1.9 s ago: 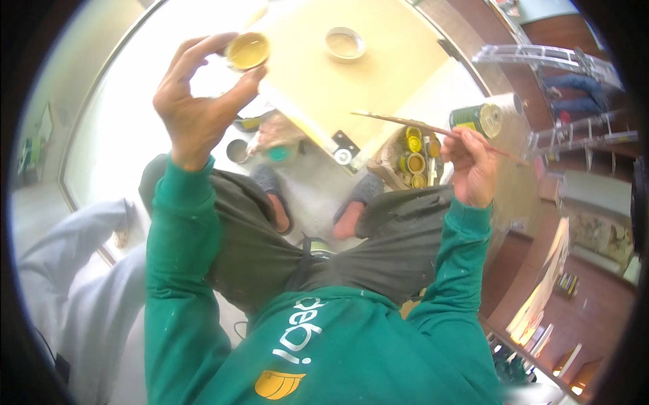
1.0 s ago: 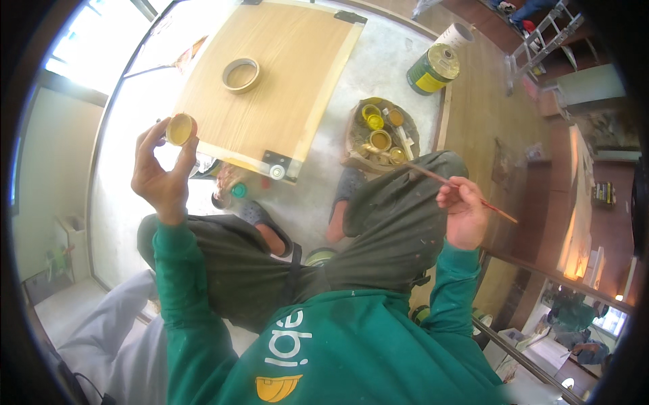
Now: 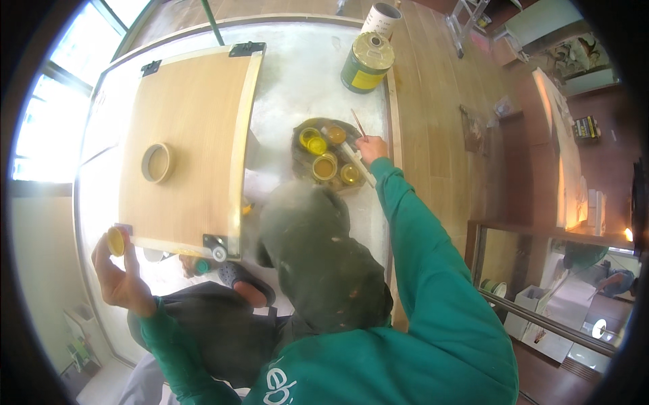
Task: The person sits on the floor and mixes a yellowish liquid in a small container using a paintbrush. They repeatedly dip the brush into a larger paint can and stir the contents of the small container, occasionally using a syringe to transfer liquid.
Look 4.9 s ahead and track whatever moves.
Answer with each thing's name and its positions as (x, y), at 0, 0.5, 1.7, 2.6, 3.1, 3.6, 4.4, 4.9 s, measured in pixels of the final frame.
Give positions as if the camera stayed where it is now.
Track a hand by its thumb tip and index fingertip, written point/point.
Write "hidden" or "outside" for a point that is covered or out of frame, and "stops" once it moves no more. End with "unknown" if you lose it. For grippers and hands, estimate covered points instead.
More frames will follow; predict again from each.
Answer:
small red cap of yellow paint: (117, 241) (121, 232) hidden (120, 238) (120, 238) (128, 223) (132, 238) (135, 237)
long thin paintbrush: (363, 134) (358, 157) (358, 145) (347, 181) (347, 178) (344, 164) (347, 179) (335, 144)
round paint tin lid with ochre underside: (336, 134) (336, 134) (337, 132) (324, 164) (322, 176) stops
right hand: (358, 139)/(358, 143) (344, 149)/(342, 152) (344, 137)/(341, 141) (327, 184)/(330, 182) (321, 177)/(330, 176) (322, 168)/(327, 159) (328, 188)/(326, 153) (319, 154)/(325, 146)

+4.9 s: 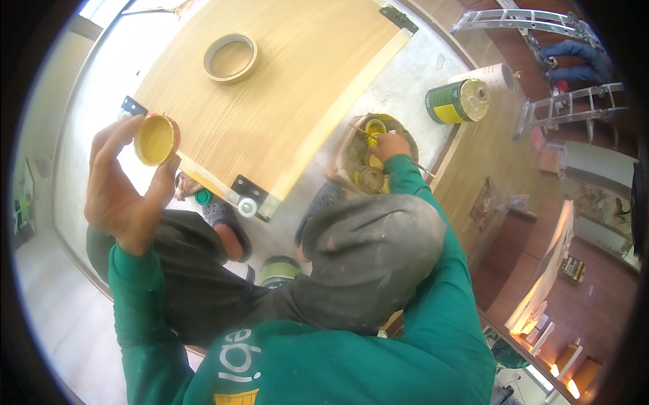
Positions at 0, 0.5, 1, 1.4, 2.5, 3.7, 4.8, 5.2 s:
small red cap of yellow paint: (156, 140) (152, 138) (152, 138) (151, 141) (146, 137) (149, 138) (142, 144) (119, 168)
long thin paintbrush: (390, 150) (385, 154) (388, 152) (392, 135) (384, 137) (400, 152) (544, 173) (537, 253)
small tin of yellow paint: (374, 140) (374, 140) (374, 140) (374, 140) (374, 140) (369, 147) (353, 154) (353, 154)
left hand: (163, 150)/(135, 121) (160, 149)/(133, 114) (159, 147)/(132, 114) (159, 150)/(132, 117) (154, 146)/(130, 110) (157, 150)/(127, 117) (155, 157)/(119, 129) (135, 174)/(103, 161)
right hand: (370, 149)/(379, 145) (367, 152)/(375, 149) (372, 147)/(379, 145) (378, 133)/(385, 133) (375, 137)/(377, 131) (361, 157)/(380, 140) (547, 173)/(531, 155) (551, 236)/(542, 204)

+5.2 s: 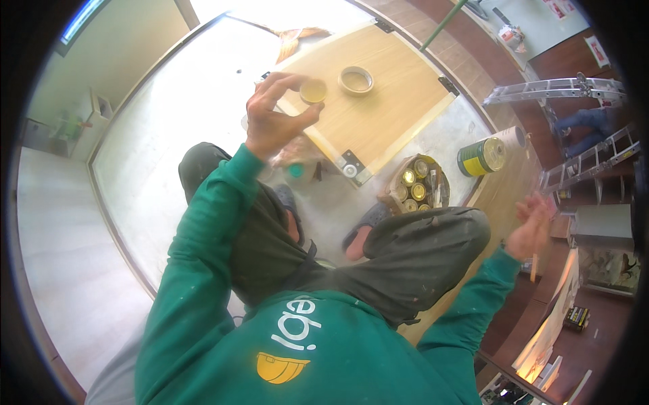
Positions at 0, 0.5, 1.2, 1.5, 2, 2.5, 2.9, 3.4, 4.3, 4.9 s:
small red cap of yellow paint: (312, 91) (261, 127) (266, 67) (274, 57) (250, 81) (272, 100) (303, 116) (324, 112) (395, 83) (418, 91)
long thin paintbrush: (538, 225) (462, 221) (503, 223) (424, 153) (378, 102) (350, 91) (337, 113) (342, 129) (406, 106) (418, 110)
left hand: (317, 102)/(309, 80) (268, 136)/(255, 116) (274, 79)/(261, 57) (279, 66)/(268, 48) (255, 92)/(241, 72) (272, 115)/(261, 87) (298, 133)/(290, 99) (308, 137)/(296, 76) (225, 136)/(214, 124) (254, 130)/(254, 131)
right hand: (544, 205)/(536, 193) (456, 218)/(461, 210) (505, 222)/(501, 213) (435, 149)/(428, 147) (384, 92)/(378, 98) (343, 83)/(323, 96) (324, 108)/(308, 109) (343, 104)/(317, 103) (412, 80)/(387, 68) (431, 89)/(406, 75)

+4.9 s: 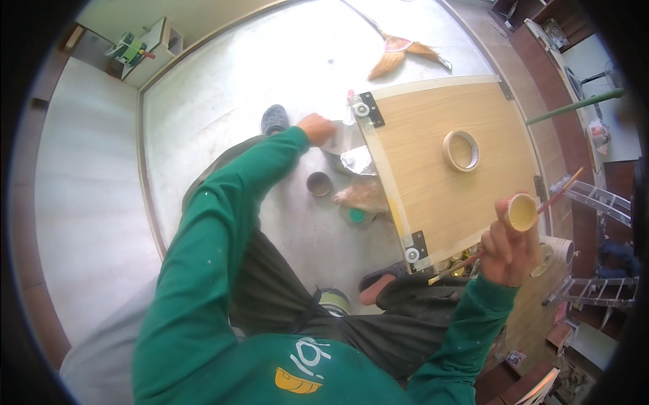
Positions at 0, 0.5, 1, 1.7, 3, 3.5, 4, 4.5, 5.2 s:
small red cap of yellow paint: (521, 213) (516, 206) (516, 212) (507, 205) (468, 180) (467, 178) (462, 174) (462, 175) (451, 176)
long thin paintbrush: (510, 233) (509, 222) (510, 225) (504, 221) (474, 214) (472, 212) (468, 209) (468, 211) (461, 211)
metal putty spatula: hidden hidden (341, 122) (346, 121) (317, 140) (313, 136) (301, 140) (301, 140) (315, 148)
left hand: (324, 135)/(324, 135) (332, 135)/(328, 137) (332, 135)/(329, 135) (334, 139)/(334, 138) (302, 142)/(299, 146) (297, 140)/(294, 150) (294, 145)/(291, 149) (290, 144)/(287, 149) (300, 163)/(299, 158)
right hand: (534, 217)/(521, 187) (530, 208)/(513, 175) (530, 213)/(514, 179) (524, 207)/(507, 175) (490, 184)/(472, 162) (493, 185)/(471, 169) (491, 183)/(467, 165) (486, 180)/(468, 161) (477, 179)/(458, 160)

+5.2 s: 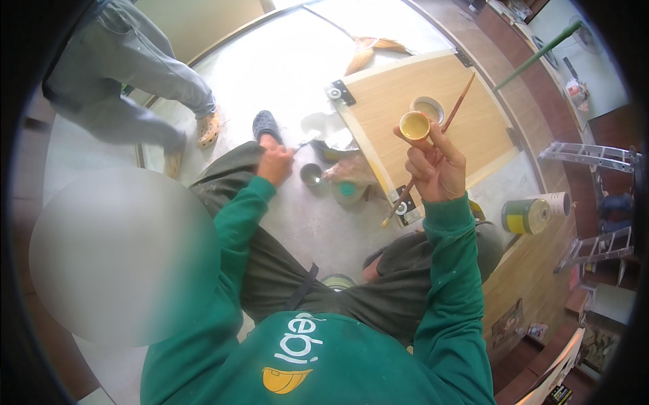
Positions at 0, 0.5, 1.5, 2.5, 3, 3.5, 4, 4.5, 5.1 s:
small red cap of yellow paint: (414, 126) (420, 128) (417, 129) (417, 129) (409, 130) (394, 130) (393, 131) (394, 131) (393, 122)
long thin paintbrush: (431, 154) (437, 156) (434, 152) (435, 154) (428, 155) (414, 151) (412, 154) (413, 153) (413, 144)
metal putty spatula: (303, 143) (309, 143) (294, 146) (293, 139) (296, 139) (293, 137) (297, 136) (291, 122) (318, 100)
left hand: (292, 157)/(290, 153) (300, 156)/(294, 155) (278, 149)/(277, 156) (281, 149)/(280, 149) (280, 146)/(282, 155) (279, 150)/(285, 155) (286, 153)/(289, 152) (273, 146)/(277, 144) (280, 124)/(291, 114)
right hand: (436, 123)/(417, 111) (442, 125)/(419, 113) (438, 124)/(416, 112) (440, 126)/(418, 114) (429, 126)/(411, 118) (411, 126)/(395, 121) (412, 127)/(395, 122) (412, 127)/(395, 121) (414, 119)/(393, 114)

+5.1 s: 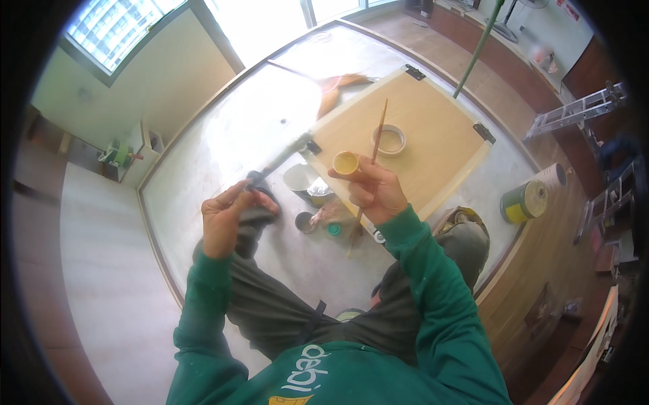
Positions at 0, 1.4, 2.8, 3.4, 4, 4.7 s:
metal putty spatula: (276, 163) (300, 164) (305, 167) (297, 163) (295, 158) (303, 165)
left hand: (249, 191)/(257, 179) (257, 184)/(262, 166) (252, 186)/(259, 165) (242, 181)/(248, 158) (246, 177)/(253, 167) (250, 177)/(262, 184)
right hand: (363, 154)/(345, 156) (375, 147)/(350, 146) stops

